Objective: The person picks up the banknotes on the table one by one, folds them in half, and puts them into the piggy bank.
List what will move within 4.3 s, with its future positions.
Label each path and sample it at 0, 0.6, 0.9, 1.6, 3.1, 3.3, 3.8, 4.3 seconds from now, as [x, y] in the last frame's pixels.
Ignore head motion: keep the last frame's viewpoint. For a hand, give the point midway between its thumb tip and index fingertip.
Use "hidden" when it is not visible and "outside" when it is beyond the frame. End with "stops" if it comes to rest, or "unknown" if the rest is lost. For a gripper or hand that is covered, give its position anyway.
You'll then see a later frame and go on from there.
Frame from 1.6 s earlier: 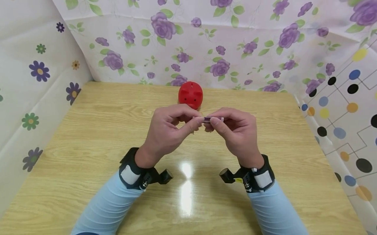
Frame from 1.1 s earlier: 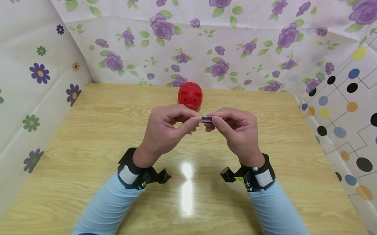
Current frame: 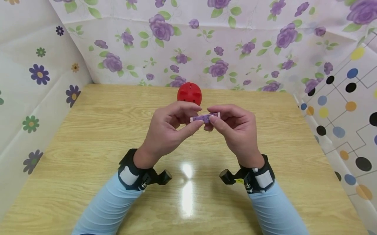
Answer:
purple banknote: [205, 118] [205, 119] [204, 119] [203, 117] [200, 81] [201, 76] [196, 77] [190, 84]
left hand: [197, 118] [198, 121] [198, 121] [196, 118] [185, 93] [185, 90] [188, 94] [188, 94]
right hand: [208, 115] [203, 120] [203, 121] [205, 118] [201, 81] [202, 76] [196, 76] [192, 81]

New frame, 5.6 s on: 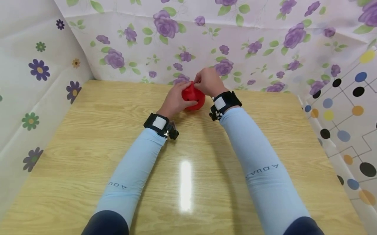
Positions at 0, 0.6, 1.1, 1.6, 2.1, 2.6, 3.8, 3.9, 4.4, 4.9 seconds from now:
brown banknote: [169, 127] [169, 127] [169, 127] [165, 126] [166, 128] [181, 113] [210, 112] stops
left hand: [192, 93] [187, 91] [167, 114] [163, 126] [163, 129] [173, 118] [184, 114] [184, 114] [188, 112] [188, 105]
right hand: [192, 85] [191, 84] [174, 113] [164, 123] [168, 127] [181, 115] [227, 114] [229, 115] [230, 111] [231, 107]

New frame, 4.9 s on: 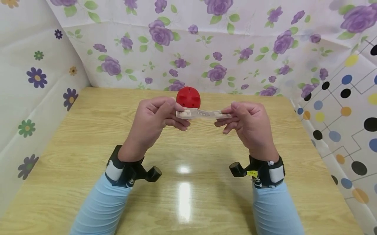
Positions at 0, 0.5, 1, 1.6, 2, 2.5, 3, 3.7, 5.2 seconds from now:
brown banknote: [203, 114] [204, 112] [204, 112] [200, 126] [197, 131] [202, 110] [198, 111] [201, 126] [200, 126]
left hand: [182, 108] [183, 112] [182, 111] [185, 115] [189, 118] [188, 111] [187, 112] [186, 118] [190, 117]
right hand: [223, 109] [221, 111] [221, 113] [211, 118] [201, 129] [206, 111] [204, 111] [210, 118] [204, 118]

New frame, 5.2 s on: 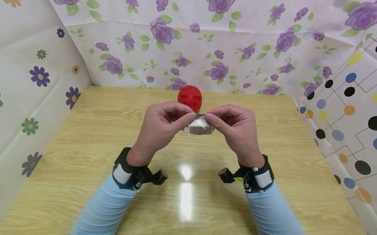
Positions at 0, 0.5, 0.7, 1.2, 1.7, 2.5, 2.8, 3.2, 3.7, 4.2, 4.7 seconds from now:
brown banknote: [201, 125] [199, 125] [199, 129] [198, 130] [197, 124] [201, 118] [200, 116] [200, 115] [199, 113] [200, 118] [201, 121]
right hand: [205, 116] [203, 116] [201, 119] [199, 121] [202, 117] [209, 112] [206, 116] [205, 118] [203, 120] [204, 121] [206, 122]

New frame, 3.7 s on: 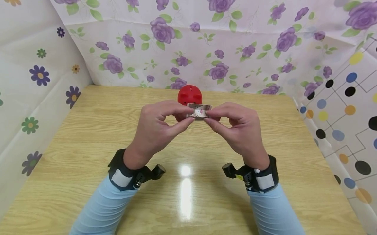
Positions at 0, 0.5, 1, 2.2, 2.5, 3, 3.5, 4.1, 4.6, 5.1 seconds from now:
brown banknote: [199, 112] [200, 118] [201, 121] [201, 125] [200, 123] [200, 116] [201, 116] [200, 118] [201, 120] [201, 123]
left hand: [191, 116] [191, 119] [192, 121] [195, 125] [195, 123] [192, 118] [193, 118] [193, 118] [193, 121] [197, 124]

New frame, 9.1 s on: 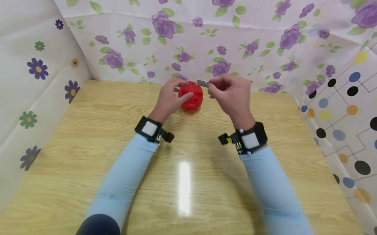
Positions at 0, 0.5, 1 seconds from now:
brown banknote: [204, 84] [194, 82] hidden
right hand: [206, 85] [194, 80] [192, 83]

